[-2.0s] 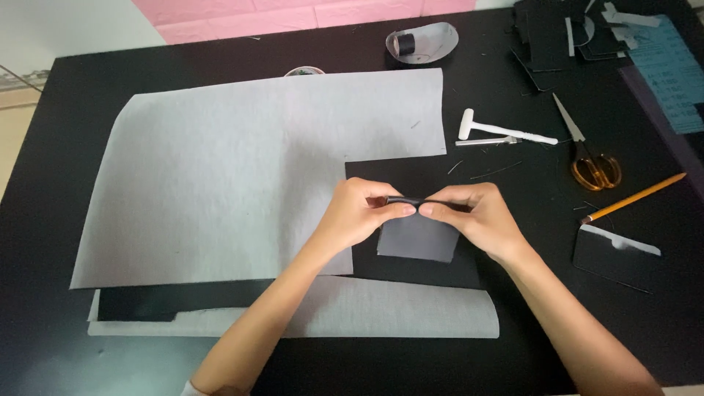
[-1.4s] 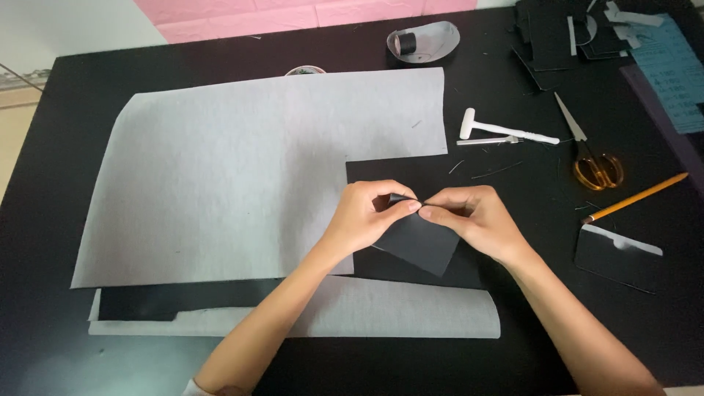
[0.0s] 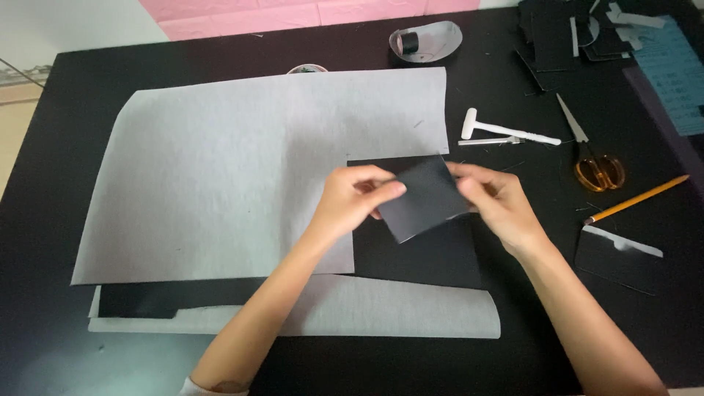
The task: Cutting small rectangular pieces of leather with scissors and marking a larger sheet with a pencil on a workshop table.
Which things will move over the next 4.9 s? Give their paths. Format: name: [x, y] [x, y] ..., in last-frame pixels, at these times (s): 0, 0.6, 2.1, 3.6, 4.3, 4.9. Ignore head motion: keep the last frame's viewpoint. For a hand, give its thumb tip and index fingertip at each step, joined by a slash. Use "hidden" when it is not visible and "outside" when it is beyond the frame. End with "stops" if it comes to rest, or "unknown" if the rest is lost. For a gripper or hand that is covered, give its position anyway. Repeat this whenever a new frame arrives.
black leather rectangle: [424, 198] [410, 177] [521, 107] [548, 120] stops
grey-backed leather rectangle: hidden [411, 142] [529, 74] hidden hidden hidden
left hand: [404, 187]/[400, 182] [347, 145]/[377, 162] [365, 158]/[378, 153] [379, 341]/[399, 299] [450, 168]/[415, 111] [559, 247]/[546, 209]
right hand: [461, 178]/[444, 177] [449, 179]/[446, 163] [556, 132]/[599, 147] [501, 148]/[497, 129] [546, 180]/[544, 162] [625, 221]/[624, 205]

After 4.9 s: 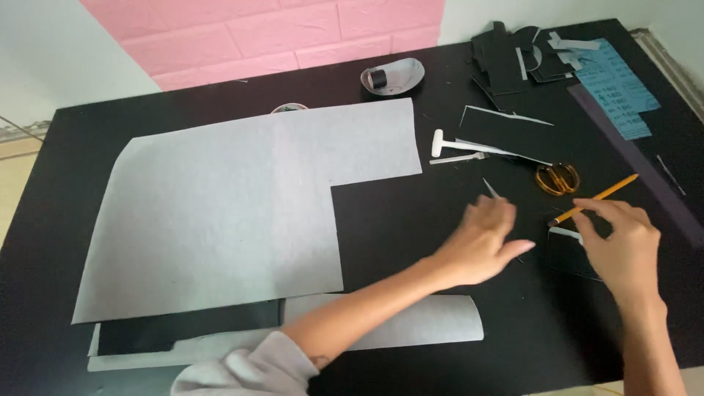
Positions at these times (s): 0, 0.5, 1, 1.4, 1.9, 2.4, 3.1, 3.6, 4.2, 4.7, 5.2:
orange-handled scissors: [553, 173] [553, 173] [552, 179] [553, 217] [440, 236] [489, 249] [491, 242] [481, 256] [464, 286] [503, 270] [491, 257]
large notched grey-backed leather sheet: [240, 207] [240, 207] [240, 207] [240, 207] [240, 207] [240, 207] [225, 191] [235, 155] [238, 207] stops
grey-backed leather sheet with long strip: [380, 330] [380, 330] [380, 330] [380, 330] [380, 330] [380, 330] [380, 330] [380, 330] [360, 329] [344, 344] [343, 337]
long thin leather offcut: [494, 192] [525, 210] stops
left hand: [522, 243]/[508, 210] [378, 253]/[390, 238] [344, 269]/[354, 263] [334, 265]/[341, 259] [317, 299]/[323, 259] [311, 293]/[311, 273] [208, 214]/[218, 213] [195, 151]/[210, 149] [363, 335]/[364, 288] [356, 314]/[343, 300] [350, 297]/[332, 301]
right hand: [578, 215]/[576, 201] [573, 175]/[563, 161] [554, 182]/[572, 167] [587, 255]/[567, 215] [461, 274]/[447, 233] [492, 278]/[486, 265] [499, 270]/[488, 252] [474, 294]/[470, 261] [454, 322]/[467, 288] [466, 302]/[479, 264] [460, 284]/[468, 255]

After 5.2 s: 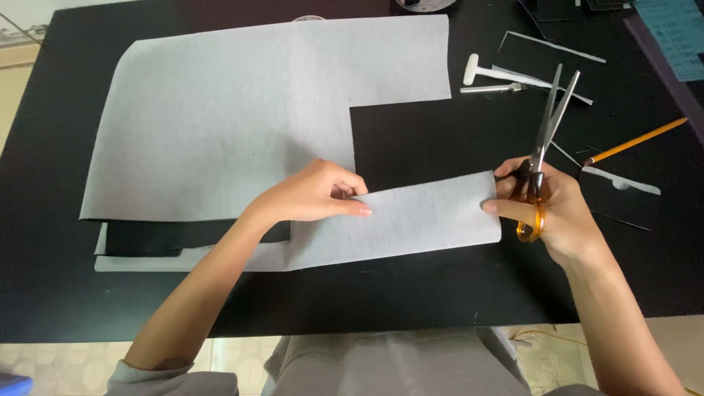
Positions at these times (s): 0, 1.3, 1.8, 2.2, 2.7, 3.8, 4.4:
orange-handled scissors: [536, 165] [494, 172] [492, 167] [490, 185] [456, 246] [554, 219] [560, 214]
grey-backed leather sheet with long strip: [368, 229] [377, 235] [390, 228] [375, 222] stops
left hand: [369, 213]/[350, 215] [403, 312]/[404, 238] [435, 305]/[413, 229] [435, 296]/[429, 234] [382, 269]/[353, 220] [461, 304]/[447, 227] [435, 262]/[429, 204]
right hand: [486, 209]/[499, 179] [481, 207]/[492, 188] [479, 199]/[491, 180] [477, 227]/[490, 188] [482, 274]/[468, 233] [538, 259]/[554, 222] [546, 254]/[555, 222]

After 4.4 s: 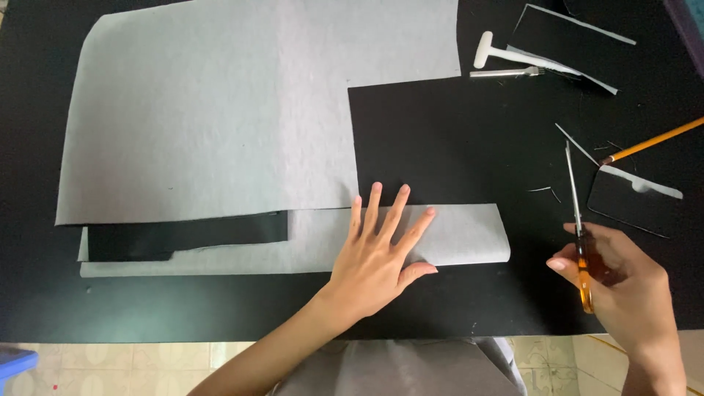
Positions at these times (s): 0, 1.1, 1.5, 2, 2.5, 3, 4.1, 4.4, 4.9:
black leather rectangle: [571, 47] [571, 47] [573, 47] [581, 41] [454, 221] [441, 233] [447, 232] [448, 227] [447, 223]
orange-handled scissors: [580, 233] [543, 183] stops
grey-backed leather sheet with long strip: [416, 242] [381, 241] [378, 239] [375, 232] [364, 244] [353, 248] stops
left hand: [435, 269]/[431, 209] [412, 221]/[398, 217] [415, 218]/[406, 216] [410, 211]/[405, 211] [374, 205]/[386, 210] [404, 216]/[413, 199] [425, 224]/[435, 193] [431, 219]/[441, 184] [428, 215]/[442, 182]
right hand: [555, 265]/[568, 231] [548, 221]/[564, 182] [604, 54]/[632, 75] [637, 48]/[659, 37] [525, 224]/[530, 197] [491, 234]/[504, 206] [502, 215]/[492, 199] [503, 196]/[490, 191] [509, 195]/[495, 195]

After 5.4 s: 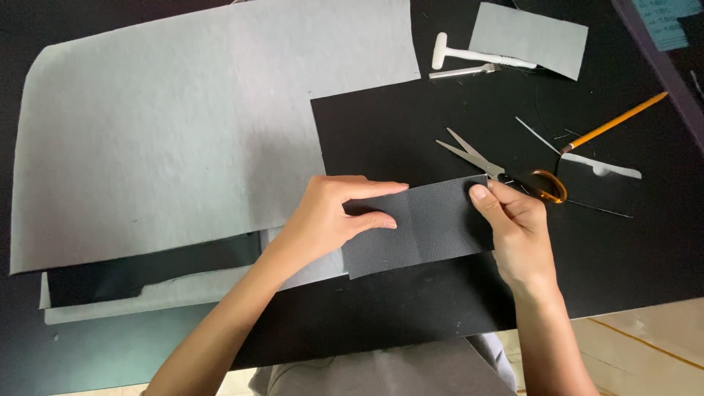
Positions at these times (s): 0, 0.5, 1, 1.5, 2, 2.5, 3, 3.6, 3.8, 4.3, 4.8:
black leather rectangle: [417, 225] [415, 223] [407, 209] [400, 195] [402, 202] [402, 201] [404, 204] stops
grey-backed leather sheet with long strip: [327, 266] [324, 252] [319, 248] [314, 236] [314, 240] stops
left hand: [399, 222]/[405, 187] [355, 225]/[355, 205] [368, 220]/[367, 196] [379, 205]/[413, 150] [387, 209]/[426, 184] [386, 209]/[428, 179] [389, 213]/[431, 182] [386, 213]/[429, 187] stops
right hand: [483, 190]/[470, 197] [480, 183]/[466, 192] [472, 168]/[458, 174] [446, 193]/[435, 187] [451, 200]/[441, 187] [458, 195]/[448, 185] [451, 157]/[449, 166] [449, 153]/[446, 167] [449, 151]/[447, 167] [445, 153]/[442, 157] [454, 155]/[450, 154]

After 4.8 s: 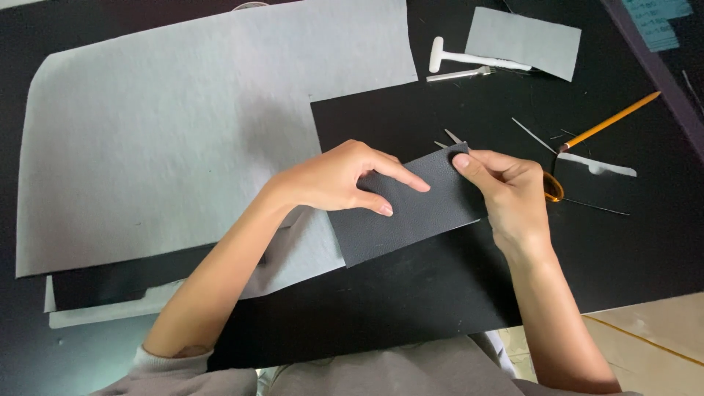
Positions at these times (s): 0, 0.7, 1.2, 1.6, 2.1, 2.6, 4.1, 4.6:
left hand: [390, 213]/[428, 188] [384, 207]/[417, 194] [373, 235]/[419, 199] [373, 236]/[426, 198] [386, 217]/[427, 200] [387, 215]/[424, 206] [384, 223]/[424, 195] [386, 224]/[426, 195]
right hand: [450, 154]/[447, 153] [459, 204]/[459, 189] [455, 207]/[454, 194] [454, 207]/[454, 196] [459, 207]/[457, 197] [453, 162]/[449, 167] [607, 115]/[600, 94] [601, 110]/[588, 98]

